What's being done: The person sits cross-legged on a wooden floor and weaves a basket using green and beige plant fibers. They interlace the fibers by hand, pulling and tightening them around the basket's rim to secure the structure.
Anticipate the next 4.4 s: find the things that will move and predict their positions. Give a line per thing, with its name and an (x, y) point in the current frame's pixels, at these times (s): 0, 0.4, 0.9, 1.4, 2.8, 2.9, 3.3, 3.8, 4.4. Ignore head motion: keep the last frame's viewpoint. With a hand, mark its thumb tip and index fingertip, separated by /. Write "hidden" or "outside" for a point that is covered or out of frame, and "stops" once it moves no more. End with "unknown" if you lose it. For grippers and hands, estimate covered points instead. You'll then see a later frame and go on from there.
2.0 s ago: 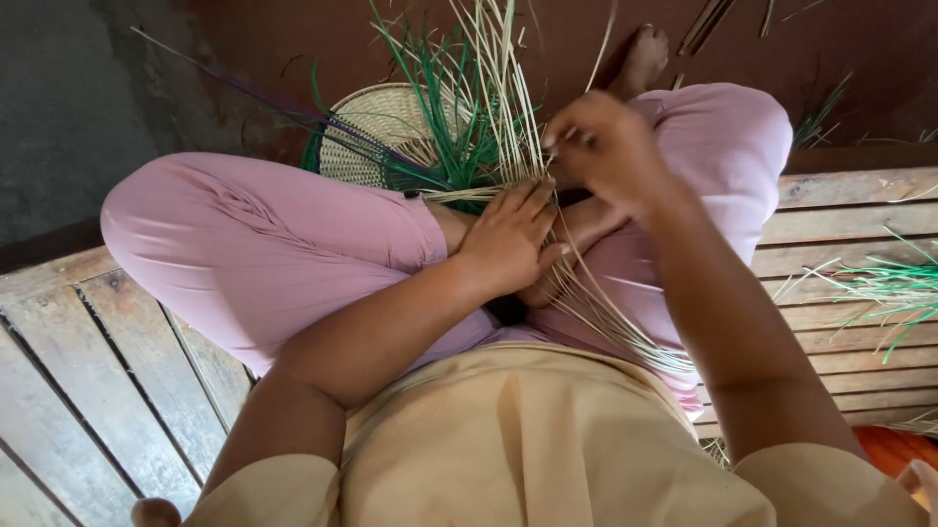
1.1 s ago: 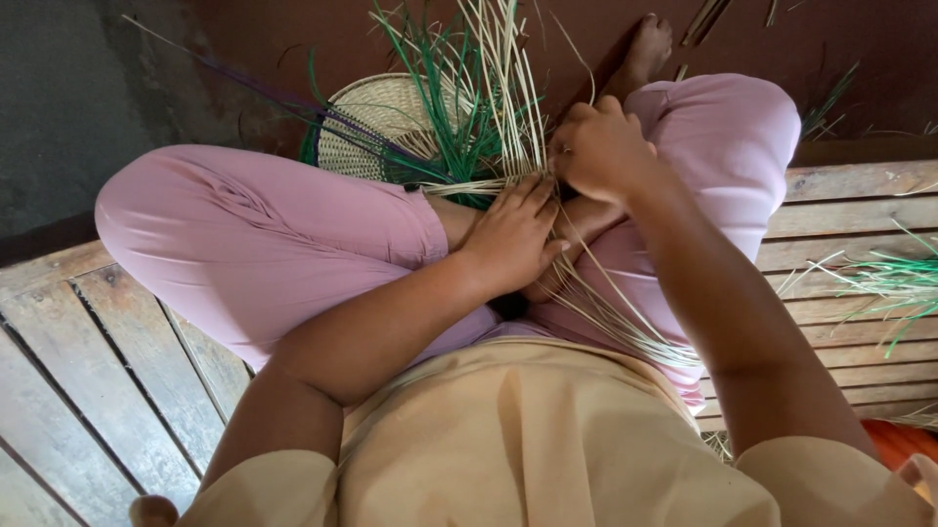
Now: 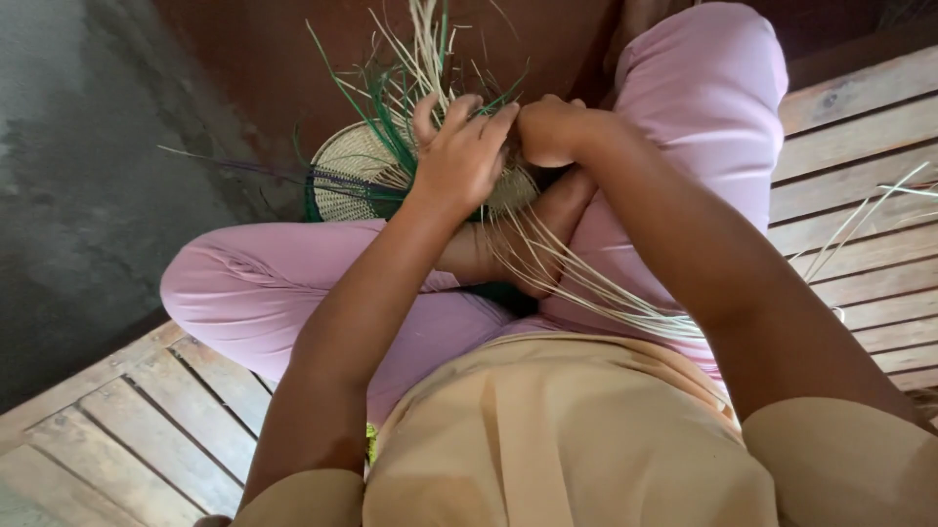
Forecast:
woven basket with green and beige fibers: (403, 176) (401, 169) (403, 171) (396, 159) (407, 171) (408, 173) (463, 189) (406, 172) (402, 169)
left hand: (494, 141)/(510, 106) (483, 155)/(491, 166) (497, 178)/(501, 174) (532, 123)/(536, 120) (516, 168)/(511, 162) (521, 156)/(509, 164) (467, 5)/(490, 35) (500, 167)/(490, 188) (569, 115)/(568, 124)
right hand: (534, 140)/(525, 140) (536, 143)/(531, 159) (537, 141)/(535, 155) (530, 169)/(536, 147) (532, 156)/(525, 148) (537, 145)/(538, 151) (524, 150)/(533, 147) (536, 143)/(524, 154) (524, 155)/(533, 151)

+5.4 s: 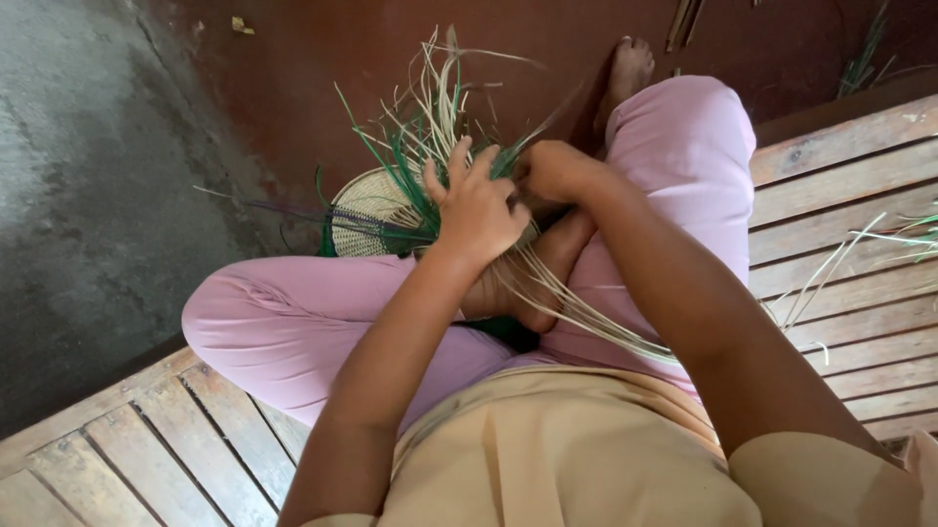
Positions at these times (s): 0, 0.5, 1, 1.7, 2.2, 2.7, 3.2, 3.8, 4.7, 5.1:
woven basket with green and beige fibers: (421, 217) (420, 208) (405, 214) (441, 212) (434, 202) (394, 201) (461, 235) (380, 199) (389, 198) (390, 197)
left hand: (517, 203)/(511, 203) (409, 352)/(401, 351) (345, 343)/(337, 344) (422, 209)/(418, 197) (306, 291)/(331, 264) (503, 206)/(501, 198) (372, 279)/(379, 259) (459, 180)/(463, 166) (464, 182)/(476, 173) (476, 187)/(481, 179)
right hand: (523, 182)/(518, 187) (506, 196)/(509, 192) (493, 206)/(497, 153) (514, 195)/(514, 195) (516, 199)/(511, 194) (513, 205)/(501, 204) stops

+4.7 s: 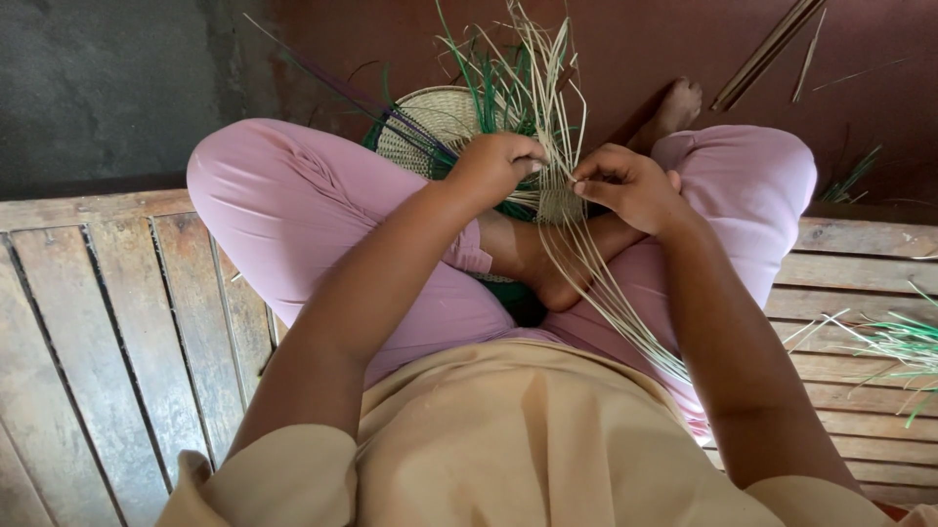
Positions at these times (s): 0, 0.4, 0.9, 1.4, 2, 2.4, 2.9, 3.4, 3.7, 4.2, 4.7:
left hand: (537, 155)/(550, 152) (547, 165)/(550, 160) (536, 169)/(552, 155) (530, 167)/(550, 159) (523, 169)/(556, 159) (532, 167)/(556, 160) (536, 166)/(538, 168) (548, 172)/(524, 176) (541, 166)/(546, 159) (535, 161)/(527, 160) (496, 178)/(498, 152)

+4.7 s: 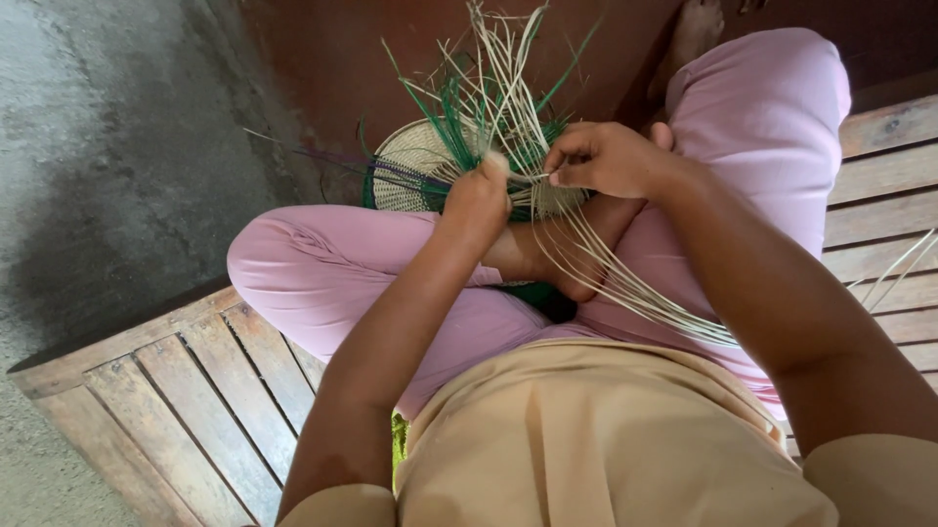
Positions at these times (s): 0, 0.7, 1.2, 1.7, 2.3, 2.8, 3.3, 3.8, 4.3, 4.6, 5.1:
left hand: (499, 181)/(492, 157) (489, 232)/(480, 230) (421, 339)/(436, 328) (507, 189)/(506, 174) (497, 202)/(506, 196) (511, 166)/(513, 185) (511, 183)/(514, 190) (504, 189)/(502, 209) (479, 223)/(495, 217) (455, 230)/(475, 221) (474, 214)/(471, 214)
right hand: (553, 176)/(547, 173) (553, 180)/(546, 175) (554, 187)/(550, 183) (558, 197)/(561, 194) (554, 173)/(557, 172) (549, 169)/(558, 167) (547, 161)/(563, 168) (547, 167)/(552, 161) (587, 131)/(577, 129) (570, 160)/(574, 144) (578, 150)/(576, 148)

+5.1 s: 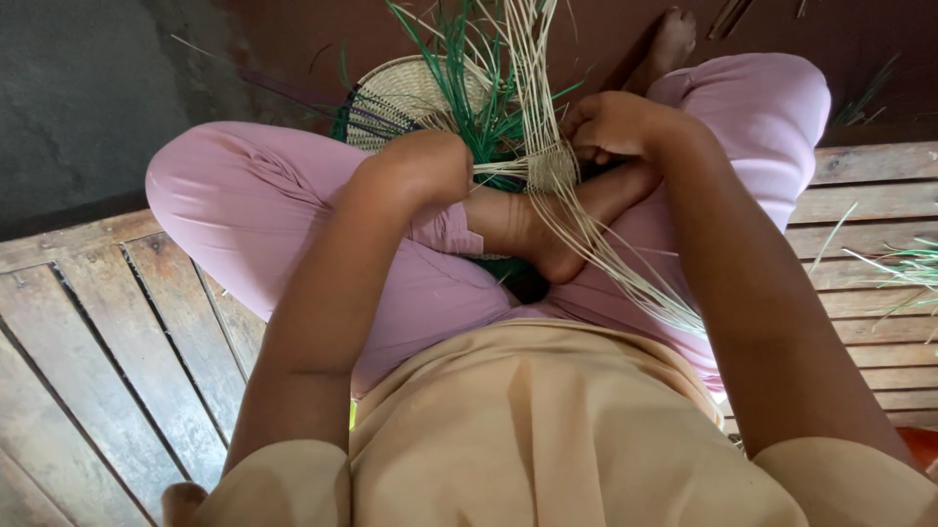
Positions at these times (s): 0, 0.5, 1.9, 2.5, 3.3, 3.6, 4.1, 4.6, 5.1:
woven basket with green and beige fibers: (457, 120) (455, 122) (432, 88) (423, 60) (458, 115) (460, 103) (466, 117) (470, 125) (463, 128)
left hand: (465, 188)/(457, 187) (462, 191)/(459, 190) (62, 139)/(99, 152) (193, 220)/(205, 228) (123, 207)/(114, 190) (512, 155)/(531, 148) (537, 185)/(525, 194) (554, 164)/(551, 198) (559, 160)/(560, 169)
right hand: (570, 141)/(564, 138) (551, 144)/(558, 138) (525, 102)/(534, 95) (537, 82)/(545, 69) (577, 156)/(580, 131) (590, 153)/(605, 124) (568, 132)/(566, 134) (563, 137)/(569, 136) (555, 155)/(563, 142)

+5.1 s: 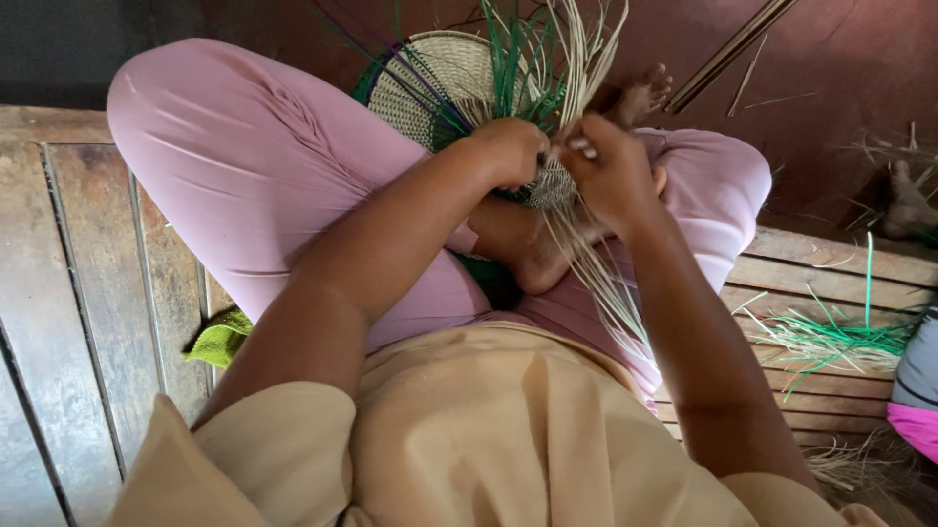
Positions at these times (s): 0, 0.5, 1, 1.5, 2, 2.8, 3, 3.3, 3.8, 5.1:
left hand: (541, 162)/(538, 170) (524, 161)/(515, 163) (535, 167)/(537, 173) (547, 167)/(523, 198) (513, 175)/(528, 171) (520, 176)/(529, 170) (526, 173)/(529, 170) (535, 172)/(530, 172) (545, 157)/(538, 152) (523, 164)/(534, 166)
right hand: (549, 153)/(558, 143) (546, 100)/(558, 103) (523, 259)/(535, 250) (512, 261)/(529, 253) unknown

